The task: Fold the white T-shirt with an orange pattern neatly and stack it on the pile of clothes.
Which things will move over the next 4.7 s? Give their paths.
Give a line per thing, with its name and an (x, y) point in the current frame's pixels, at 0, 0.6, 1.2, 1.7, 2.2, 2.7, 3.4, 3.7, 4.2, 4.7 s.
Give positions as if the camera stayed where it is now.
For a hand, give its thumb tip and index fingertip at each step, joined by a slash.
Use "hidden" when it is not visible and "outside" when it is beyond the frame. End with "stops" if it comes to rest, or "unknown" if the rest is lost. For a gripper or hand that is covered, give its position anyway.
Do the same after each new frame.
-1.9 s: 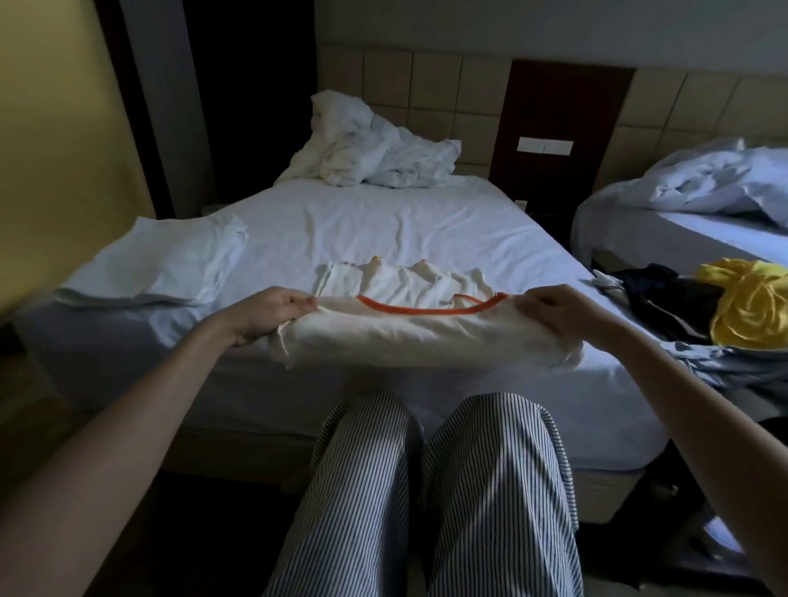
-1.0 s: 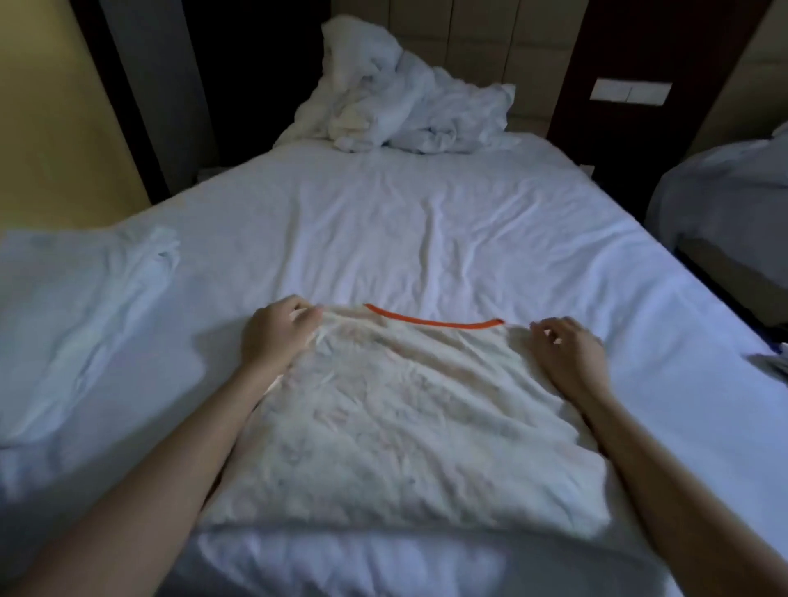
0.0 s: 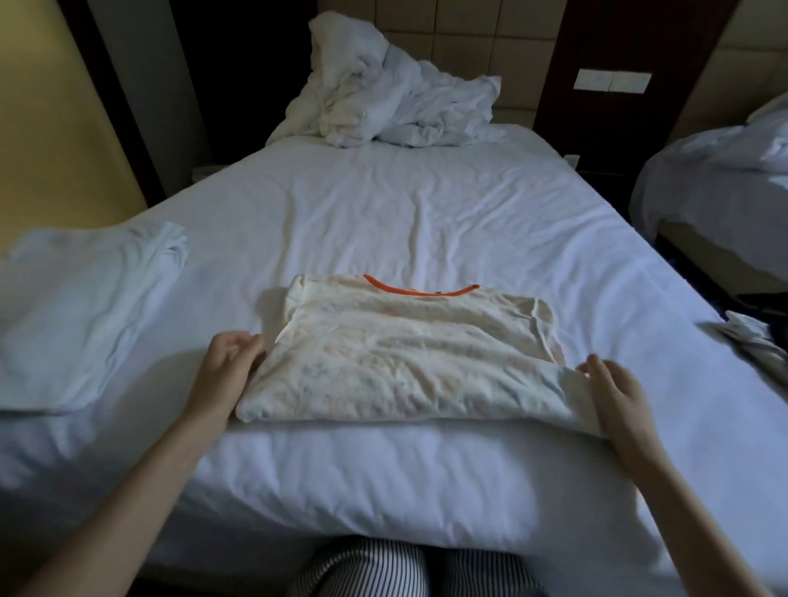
white T-shirt with orange collar: (419, 357) (418, 373) (419, 381) (419, 381) (419, 381) (419, 381) (424, 383) (427, 384) (378, 362) (424, 228)
left hand: (261, 334)/(256, 338) (264, 392)/(259, 418) (285, 369)/(262, 353) (426, 357)/(425, 325) (411, 323)/(416, 306) (390, 429)/(402, 379) (431, 330)/(416, 293) (438, 333)/(411, 319) (370, 217)/(360, 214) (337, 156)/(338, 155)
right hand: (585, 352)/(586, 388) (646, 458)/(629, 501) (560, 403)/(578, 395) (426, 374)/(439, 336) (401, 457)/(393, 386) (388, 530)/(405, 438) (377, 413)/(384, 434) (387, 434)/(385, 445) (502, 359)/(529, 346) (534, 223)/(551, 200)

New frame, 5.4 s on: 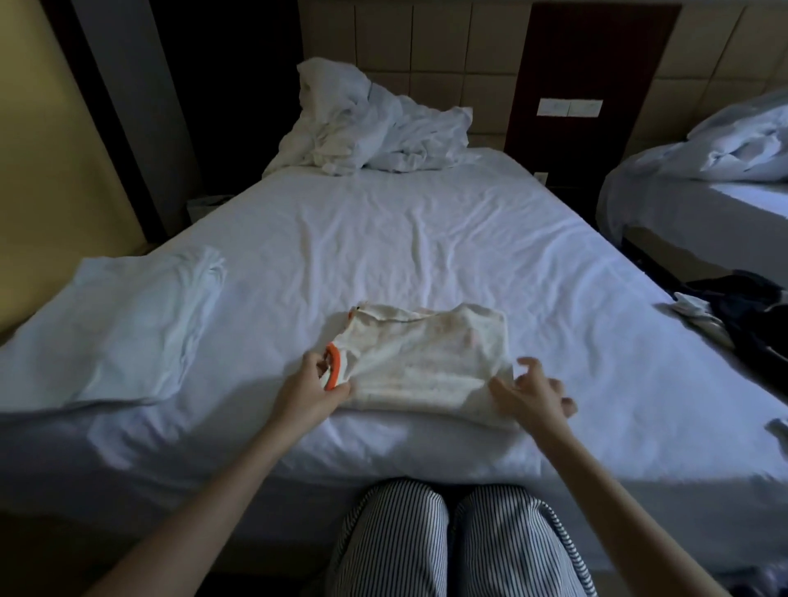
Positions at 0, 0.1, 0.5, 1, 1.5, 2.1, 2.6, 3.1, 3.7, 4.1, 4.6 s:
white T-shirt with orange collar: (425, 363) (420, 365) (420, 365) (420, 365) (420, 365) (414, 366) (402, 393) (345, 372) (89, 290) (109, 325) (109, 322)
left hand: (352, 383)/(327, 365) (359, 365)/(327, 334) (424, 351)/(412, 322) (405, 330)/(401, 310) (403, 396)/(412, 423) (404, 373)/(362, 388) (376, 372)/(329, 369) (325, 355)/(283, 325) (79, 269)/(38, 235) (74, 317)/(72, 310) (172, 287)/(160, 266)
right hand: (496, 375)/(511, 361) (488, 346)/(514, 317) (423, 363)/(434, 329) (423, 361)/(433, 329) (406, 329)/(405, 309) (389, 333)/(416, 335) (420, 353)/(437, 357) (360, 335)/(378, 326) (145, 291)/(167, 267) (139, 324)/(182, 300) (124, 341)/(159, 310)

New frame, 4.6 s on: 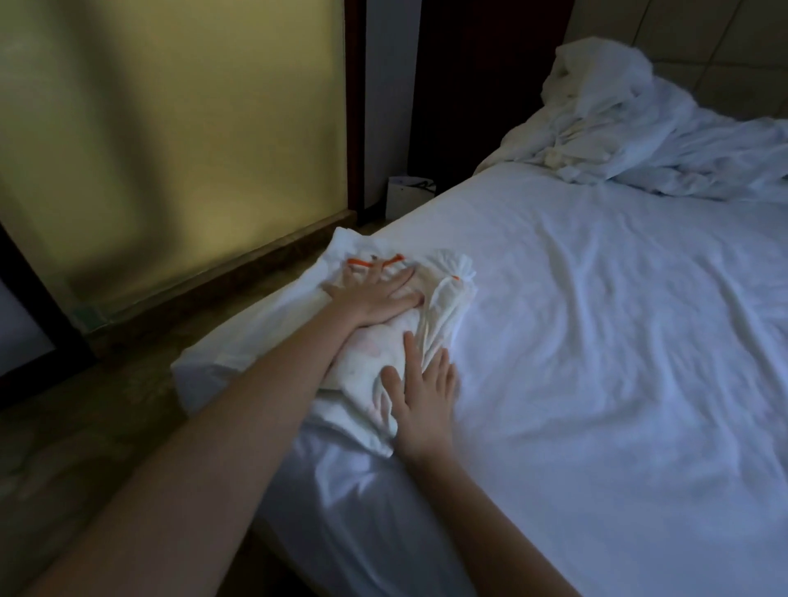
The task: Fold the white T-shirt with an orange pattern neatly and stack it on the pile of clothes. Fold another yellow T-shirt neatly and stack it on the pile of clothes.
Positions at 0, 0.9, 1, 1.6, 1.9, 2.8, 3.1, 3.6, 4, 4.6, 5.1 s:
left hand: (420, 291)/(409, 259) (370, 336)/(362, 296) (370, 340)/(359, 301) (683, 464)/(666, 416) outside unknown
right hand: (394, 373)/(412, 322) (388, 390)/(411, 340) (393, 396)/(409, 349) (708, 467)/(694, 410) outside unknown

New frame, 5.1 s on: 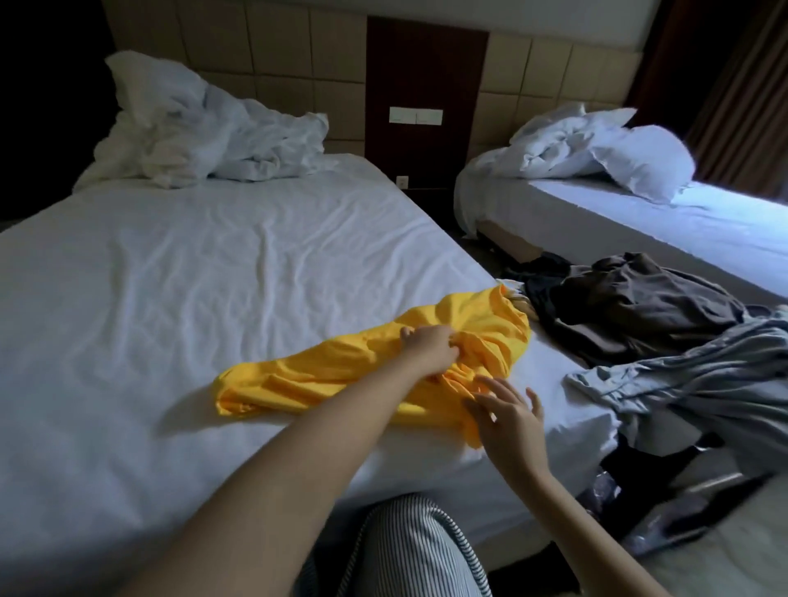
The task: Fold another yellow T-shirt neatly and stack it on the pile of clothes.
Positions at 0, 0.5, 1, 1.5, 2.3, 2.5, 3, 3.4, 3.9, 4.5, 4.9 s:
yellow T-shirt: (388, 367) (353, 370) (330, 383) (331, 365) (316, 242) (273, 258) (269, 314) (261, 337) (274, 337) (261, 374) (256, 285)
left hand: (457, 345)/(455, 330) (229, 318)/(241, 320) (269, 318)/(255, 310) (243, 279)/(246, 289) outside (112, 110)/(87, 72) (103, 253)/(86, 217) (11, 247)/(64, 245) (65, 259)/(86, 256) (60, 351)/(104, 316) (106, 199)/(96, 198)
right hand: (467, 406)/(462, 402) (510, 370)/(501, 395) (352, 303)/(359, 299) (384, 303)/(395, 312) (406, 81)/(409, 87) (395, 73)/(390, 81) (405, 182)/(410, 190) (371, 268)/(369, 243) (375, 257)/(371, 239) (378, 270)/(374, 265) (347, 188)/(357, 182)

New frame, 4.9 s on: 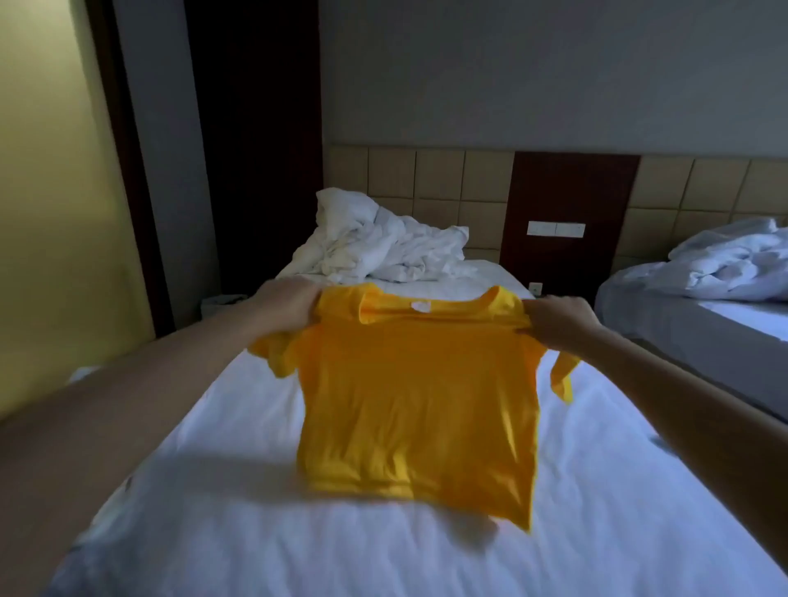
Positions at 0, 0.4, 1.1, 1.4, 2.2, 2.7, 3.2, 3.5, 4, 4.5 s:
yellow T-shirt: (419, 394) (414, 303) (408, 394) (404, 421) (405, 435) (407, 485) (396, 479) (401, 468) (386, 469) (420, 471)
left hand: (330, 313)/(325, 312) (335, 293)/(333, 281) (331, 464)/(341, 449) (314, 503)/(323, 484) (307, 492)/(312, 486) (301, 585)/(307, 560) (213, 521)/(219, 504) (275, 466)/(274, 471) (224, 451)/(223, 449) (305, 549)/(310, 508)
right hand: (512, 317)/(521, 311) (491, 288)/(495, 278) (478, 466)/(481, 450) (506, 494)/(496, 486) (534, 511)/(529, 514) outside outside/(351, 566) (273, 575)/(278, 529) outside/(275, 585) (372, 512)/(371, 495)

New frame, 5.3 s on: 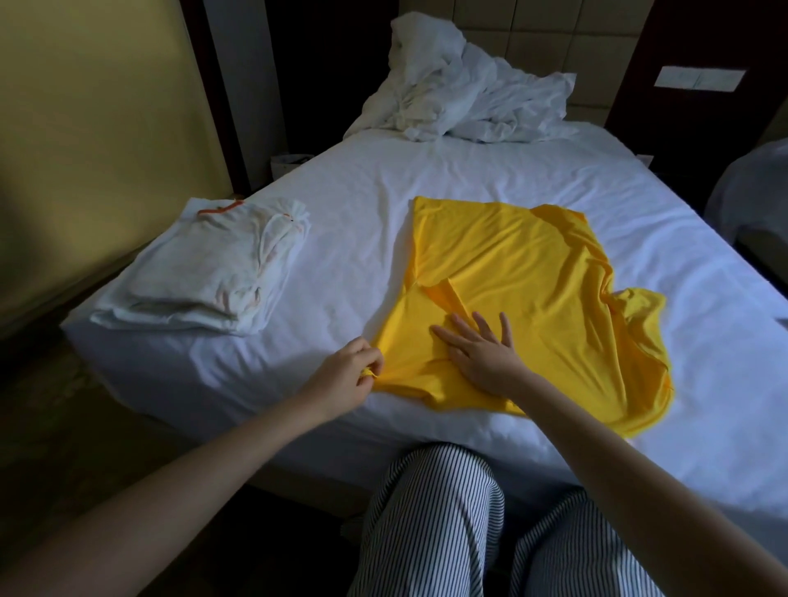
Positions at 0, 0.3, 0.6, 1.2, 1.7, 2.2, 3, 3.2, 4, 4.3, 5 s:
yellow T-shirt: (517, 308) (517, 310) (517, 310) (517, 310) (530, 312) (530, 318) (521, 321) (524, 324) (519, 324) (517, 322) (507, 320)
left hand: (371, 380)/(375, 377) (406, 320)/(410, 318) (461, 316)/(458, 291) (606, 331)/(592, 333) (632, 309)/(630, 303) (563, 309)/(567, 301) (642, 338)/(588, 320) (583, 318)/(577, 319) (535, 324)/(536, 326) (572, 306)/(565, 322) (521, 308)/(512, 288)
right hand: (446, 341)/(433, 320) (451, 361)/(434, 324) (454, 366)/(442, 332) (648, 378)/(655, 377) (684, 386)/(669, 387) (686, 405)/(701, 377) (641, 395)/(623, 379) (657, 394)/(643, 386) (657, 390)/(632, 394) (639, 399)/(629, 385) (635, 401)/(619, 369)

